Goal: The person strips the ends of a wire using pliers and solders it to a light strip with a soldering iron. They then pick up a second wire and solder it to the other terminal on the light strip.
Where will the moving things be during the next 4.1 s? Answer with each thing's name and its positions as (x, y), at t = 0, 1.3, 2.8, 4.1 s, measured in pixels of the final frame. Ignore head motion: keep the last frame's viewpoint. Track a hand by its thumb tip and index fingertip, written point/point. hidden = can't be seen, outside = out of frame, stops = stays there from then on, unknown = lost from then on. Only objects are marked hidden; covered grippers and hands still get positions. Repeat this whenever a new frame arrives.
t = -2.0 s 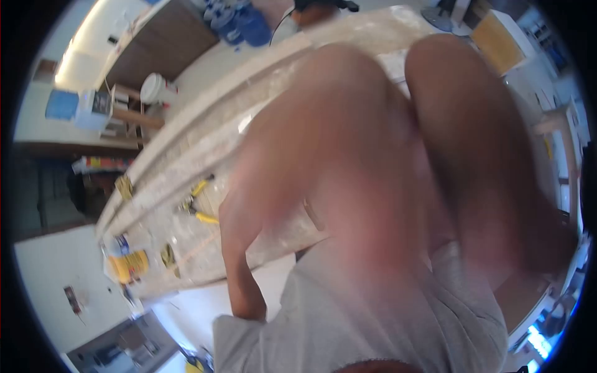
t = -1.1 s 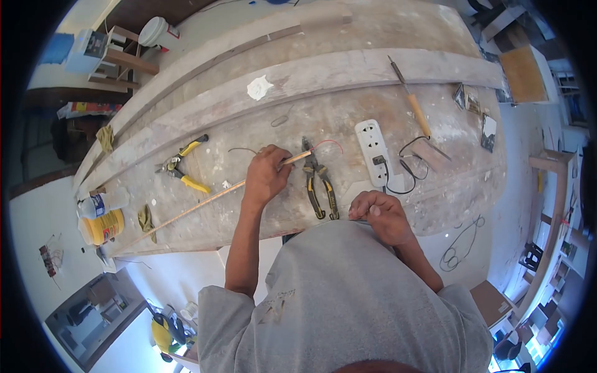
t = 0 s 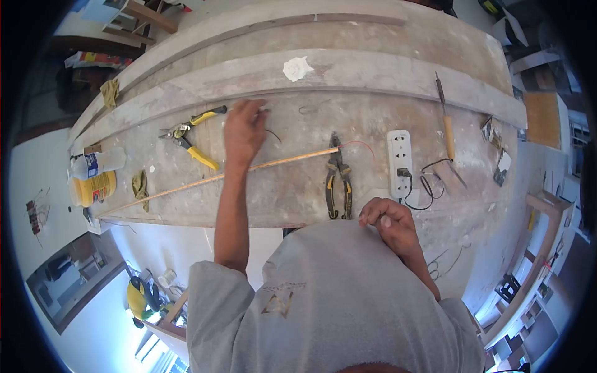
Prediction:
orange LED light strip: (211, 179) (222, 183) (236, 170) hidden
short black wire: (271, 131) hidden (351, 155) (352, 155)
left hand: (266, 114)/(265, 101) (320, 162)/(317, 142) (319, 155)/(322, 146) unknown
right hand: (385, 217)/(370, 220) (367, 200)/(363, 196) (356, 158)/(356, 155) (357, 155)/(357, 151)

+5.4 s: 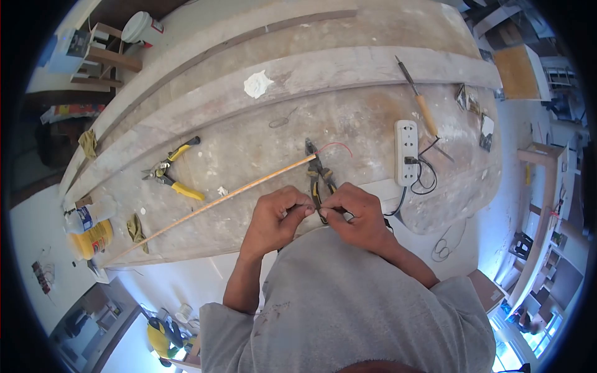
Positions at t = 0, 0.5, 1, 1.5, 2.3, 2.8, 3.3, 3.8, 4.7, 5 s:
short black wire: (317, 208) (311, 213) (306, 209) (264, 136) (248, 116) (230, 128) (237, 127) stops
wooden-handled soldering iron: (419, 97) (419, 97) (419, 97) (419, 99) (470, 118) (428, 165) (377, 193) (367, 190) (362, 191) (359, 190)
thin silver solder wire: (280, 121) (280, 121) (280, 121) (280, 121) (280, 121) (283, 126) (291, 147) (292, 165) stops
left hand: (307, 207)/(309, 205) (294, 220)/(294, 215) (305, 207)/(305, 204) (270, 134)/(269, 135) (248, 122)/(257, 120) (280, 131)/(277, 119) (289, 145)/(297, 142) (285, 166)/(294, 161) stops
right hand: (327, 209)/(326, 206) (328, 213)/(329, 209) (352, 220)/(348, 210) (438, 113)/(441, 106) (467, 129)/(474, 118) (437, 178)/(440, 159) (380, 204)/(384, 186) (368, 200)/(373, 185) (361, 199)/(368, 184) (359, 198)/(366, 182)

